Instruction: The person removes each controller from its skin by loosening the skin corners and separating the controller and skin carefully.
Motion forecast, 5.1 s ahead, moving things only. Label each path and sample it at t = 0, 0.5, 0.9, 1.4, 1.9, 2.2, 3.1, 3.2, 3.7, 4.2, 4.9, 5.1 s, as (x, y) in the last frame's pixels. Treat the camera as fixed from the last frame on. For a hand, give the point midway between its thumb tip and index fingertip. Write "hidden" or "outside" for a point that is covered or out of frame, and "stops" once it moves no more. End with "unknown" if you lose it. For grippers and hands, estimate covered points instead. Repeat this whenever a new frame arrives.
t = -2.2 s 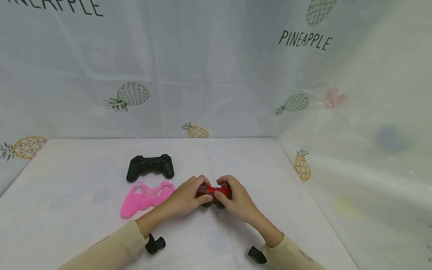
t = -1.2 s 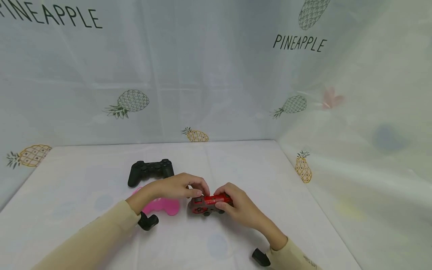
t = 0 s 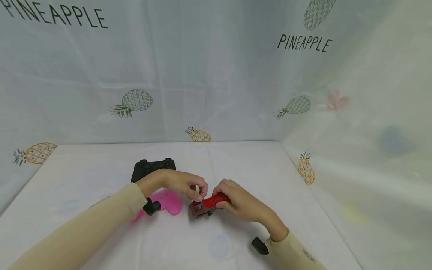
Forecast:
red game controller: (211, 202) (211, 203) (212, 204) (215, 197) (217, 194) (216, 196) (218, 191) (217, 190) (215, 189) stops
dark gray silicone controller skin: (207, 209) (207, 211) (208, 212) (211, 203) (213, 200) (212, 201) (215, 197) (214, 196) (213, 194) (211, 195) stops
left hand: (200, 203) (196, 206) (199, 203) (194, 193) (194, 193) (194, 194) (208, 195) (208, 195) (205, 194) (204, 197) (202, 198) (199, 197)
right hand: (216, 205) (214, 206) (217, 207) (221, 199) (221, 196) (219, 198) (221, 192) (220, 191) (218, 190) stops

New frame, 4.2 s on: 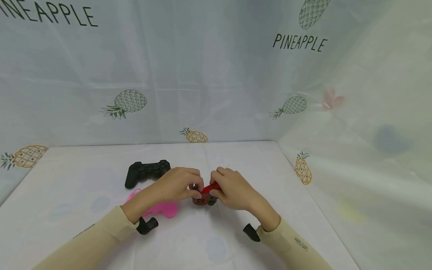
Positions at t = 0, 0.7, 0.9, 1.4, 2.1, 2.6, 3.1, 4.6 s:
red game controller: (209, 192) (207, 193) (207, 192) (212, 192) (215, 193) (217, 193) (217, 190) (217, 178)
dark gray silicone controller skin: (207, 197) (205, 199) (205, 198) (210, 198) (213, 201) (213, 202) (214, 199) (217, 183)
left hand: (200, 199) (197, 200) (194, 200) (194, 203) (193, 206) (192, 208) (197, 204) (201, 186)
right hand: (212, 192) (210, 194) (212, 193) (218, 192) (222, 195) (224, 195) (223, 192) (232, 179)

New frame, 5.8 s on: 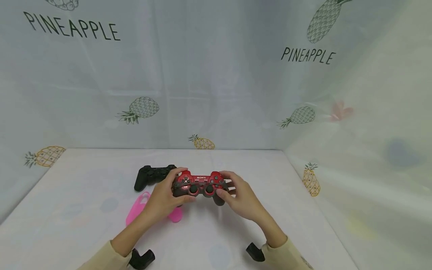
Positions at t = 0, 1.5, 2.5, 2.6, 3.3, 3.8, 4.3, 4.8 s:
dark gray silicone controller skin: (201, 188) (198, 195) (197, 185) (197, 185) (198, 189) (195, 190) stops
right hand: (218, 184) (212, 196) (213, 193) (213, 193) (213, 194) (201, 190) (199, 191) (200, 194)

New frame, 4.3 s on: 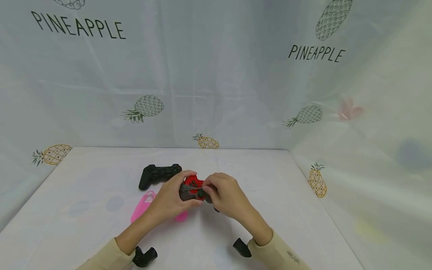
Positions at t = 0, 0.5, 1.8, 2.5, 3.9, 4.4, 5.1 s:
red game controller: (199, 185) (201, 185) (198, 177) (205, 176) (214, 187) (217, 190) (219, 192)
dark gray silicone controller skin: (196, 191) (198, 192) (197, 185) (205, 183) (214, 191) (217, 193) (219, 195)
left hand: (199, 190) (198, 189) (190, 180) (192, 178) (200, 195) (204, 201) (206, 205)
right hand: (204, 191) (205, 195) (217, 186) (223, 186) (228, 197) (234, 202) (237, 206)

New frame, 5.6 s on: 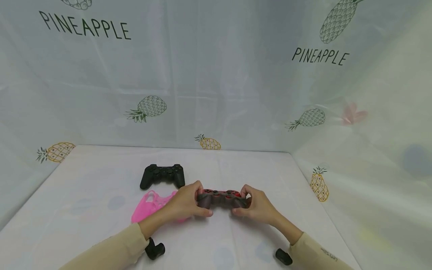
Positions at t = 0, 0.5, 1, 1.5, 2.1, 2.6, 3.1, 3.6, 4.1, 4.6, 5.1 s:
red game controller: (222, 195) (222, 192) (222, 188) (222, 188) (223, 189) (223, 187) (222, 182) (224, 179) (224, 180) (223, 182) (223, 184)
dark gray silicone controller skin: (222, 199) (222, 196) (222, 192) (222, 191) (223, 193) (224, 192) (222, 186) (224, 184) (224, 185) (223, 188) (223, 189)
left hand: (206, 208) (207, 204) (208, 199) (206, 201) (208, 204) (208, 199) (205, 189) (211, 187) (209, 189) (209, 193) (209, 193)
right hand: (240, 209) (240, 206) (239, 199) (241, 202) (242, 204) (243, 202) (239, 197) (240, 189) (242, 193) (241, 197) (242, 197)

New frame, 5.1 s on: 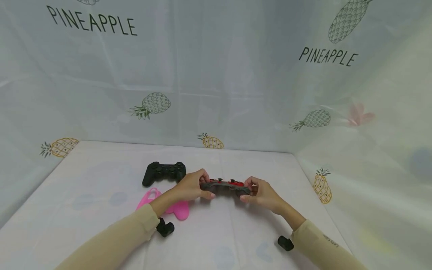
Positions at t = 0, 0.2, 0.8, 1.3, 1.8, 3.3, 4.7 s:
left hand: (212, 192) (212, 194) (212, 194) (212, 194) (213, 195) (213, 191) (215, 184)
right hand: (244, 197) (245, 199) (245, 197) (246, 197) (246, 197) (244, 193) (246, 185)

